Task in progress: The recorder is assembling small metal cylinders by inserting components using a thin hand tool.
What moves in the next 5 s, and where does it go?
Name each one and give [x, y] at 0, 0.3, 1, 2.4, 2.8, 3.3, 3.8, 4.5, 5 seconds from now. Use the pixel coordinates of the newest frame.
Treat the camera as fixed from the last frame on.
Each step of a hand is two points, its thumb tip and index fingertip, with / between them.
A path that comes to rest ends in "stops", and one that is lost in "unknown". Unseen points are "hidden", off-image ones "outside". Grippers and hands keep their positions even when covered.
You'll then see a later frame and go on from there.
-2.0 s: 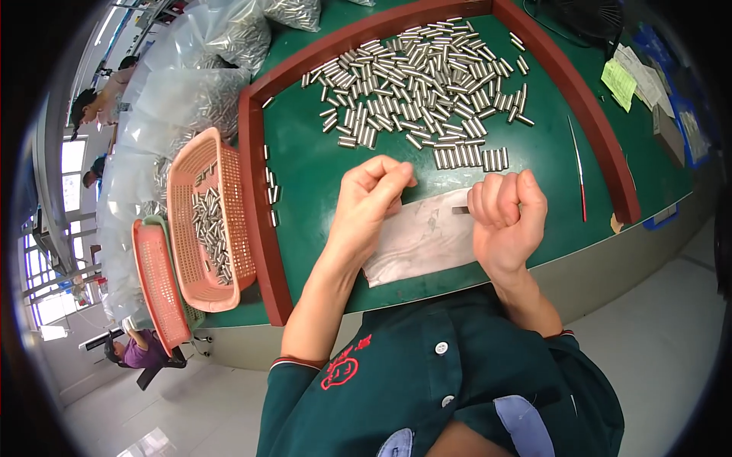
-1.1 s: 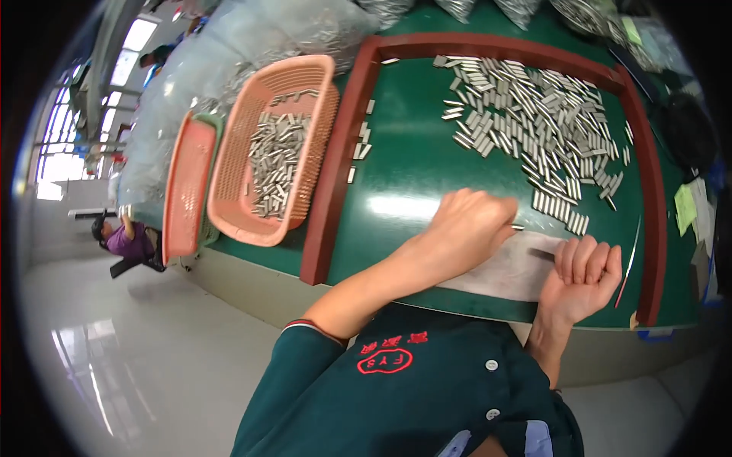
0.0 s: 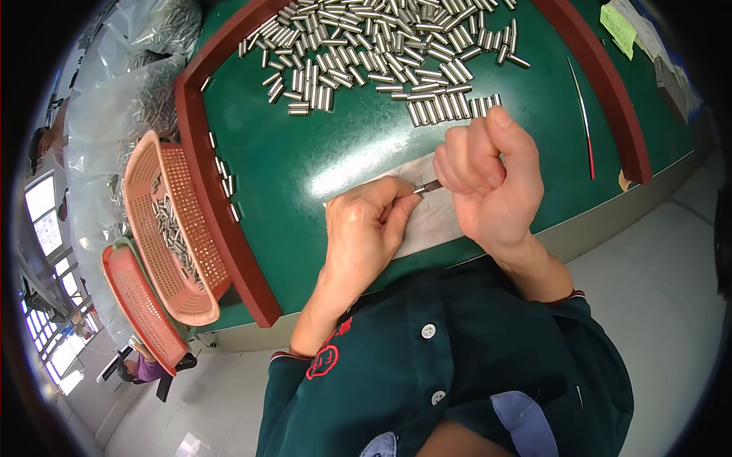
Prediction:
thin flat metal hand tool: hidden hidden [418, 180] [470, 177] [465, 176] [427, 193] [410, 196] [401, 193] [393, 194]
small steel cylinder: [420, 97] [420, 97] [420, 97] [401, 109] [404, 188] [396, 197] stops
small steel cylinder: [413, 114] [413, 114] [413, 114] hidden [393, 130] [365, 144] [330, 166] [281, 199] [249, 221]
small steel cylinder: [422, 113] [422, 113] [422, 113] [422, 113] [405, 119] [374, 130] [331, 149] [276, 176] [238, 198]
small steel cylinder: [431, 111] [431, 111] [431, 111] [431, 111] [416, 117] [390, 127] [355, 146] [304, 176] [269, 200]

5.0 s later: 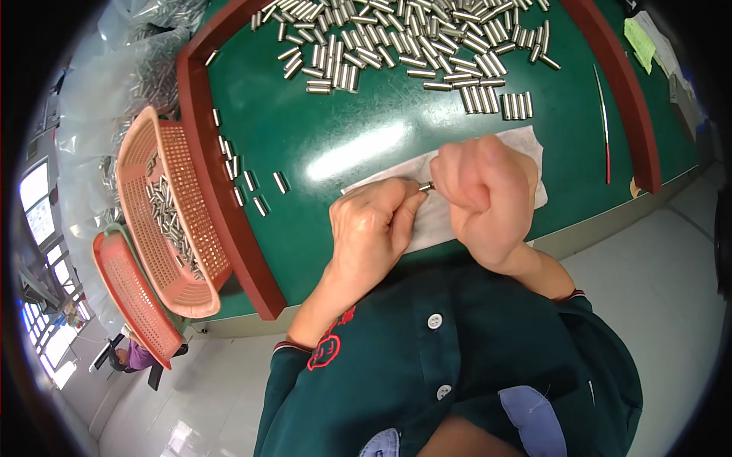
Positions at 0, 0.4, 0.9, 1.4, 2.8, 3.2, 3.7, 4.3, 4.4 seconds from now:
thin flat metal hand tool: [431, 185] [494, 184] [490, 185] [487, 185] [473, 174] [482, 199] [479, 196] [484, 189] [484, 190]
small steel cylinder: [260, 206] [249, 230] hidden hidden hidden hidden hidden hidden hidden
small steel cylinder: [280, 183] [254, 207] hidden hidden hidden hidden hidden hidden hidden
small steel cylinder: [437, 86] [437, 86] [435, 94] [452, 183] [454, 186] [451, 181] hidden hidden hidden
left hand: [413, 196]/[407, 197] [368, 163]/[383, 171] [425, 104]/[415, 97] [438, 190]/[428, 191] [439, 201]/[434, 201] [436, 188]/[429, 185] [163, 246]/[148, 237] [413, 99]/[409, 91] [409, 103]/[405, 97]
right hand: [484, 146]/[474, 204] [586, 147]/[561, 202] unknown

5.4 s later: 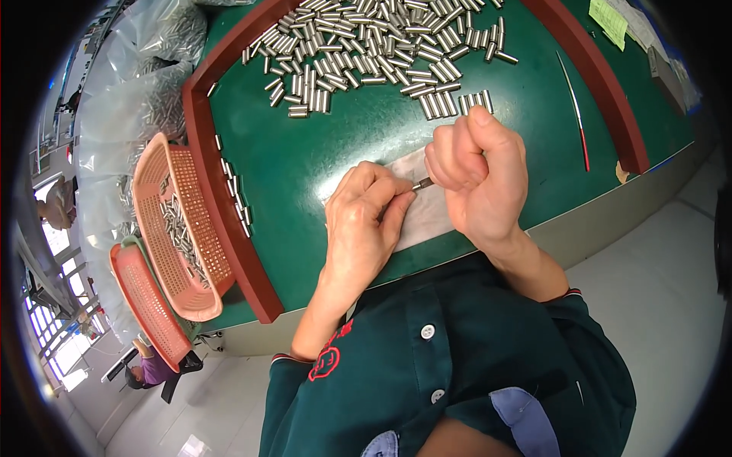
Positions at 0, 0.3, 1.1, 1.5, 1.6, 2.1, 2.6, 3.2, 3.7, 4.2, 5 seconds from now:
thin flat metal hand tool: [427, 183] [423, 182] [423, 188] [471, 176] [471, 178] [467, 171] [447, 177] [444, 174] [464, 175] [483, 177] [468, 181]
left hand: [404, 197]/[402, 189] [404, 199]/[402, 191] [404, 195]/[400, 188] [396, 137]/[395, 134] [408, 128]/[411, 116] [417, 182]/[409, 177] [420, 192]/[412, 190] [422, 193]/[412, 192] [423, 188]/[412, 193] [409, 193]/[405, 185] [413, 100]/[401, 96]
right hand: [477, 109]/[481, 175] [472, 112]/[475, 179] [473, 146]/[475, 203] [549, 131]/[533, 188] [550, 130]/[534, 187] [540, 117]/[528, 180] [491, 108]/[495, 172] [491, 102]/[495, 171] [464, 134]/[438, 188] [563, 123]/[546, 182] unknown

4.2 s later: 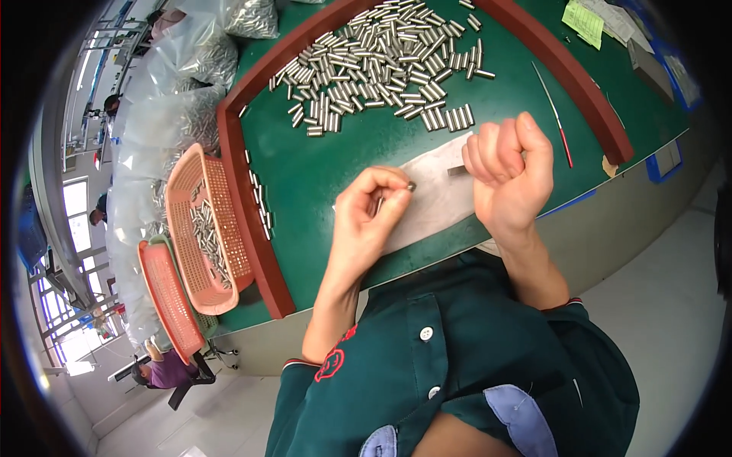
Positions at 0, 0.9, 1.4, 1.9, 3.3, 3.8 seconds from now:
thin flat metal hand tool: [456, 171] [442, 175] [434, 178] [431, 175] [425, 166] [418, 163]
small steel cylinder: hidden [397, 122] [418, 200] [418, 187] stops
small steel cylinder: [427, 121] [427, 121] [412, 130] [388, 144] [310, 201] [288, 214]
small steel cylinder: [433, 119] [433, 119] [424, 121] [389, 132] [299, 167] [272, 172]
left hand: [403, 195]/[399, 189] [407, 119]/[398, 116] [404, 204]/[404, 197] [424, 204]/[390, 203] [415, 191]/[406, 188] [415, 194]/[407, 194]

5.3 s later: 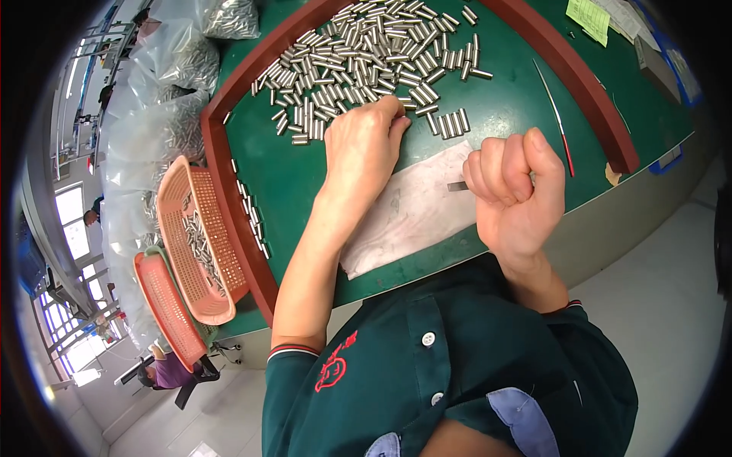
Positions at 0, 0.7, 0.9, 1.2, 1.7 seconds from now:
thin flat metal hand tool: [456, 186] [423, 187] [418, 188] [413, 189] hidden
left hand: [400, 122]/[393, 115] [406, 211]/[391, 207] [406, 211]/[397, 205] stops
right hand: [530, 132]/[523, 192] [484, 119]/[485, 182] [465, 116]/[474, 176] [455, 115]/[466, 178] unknown

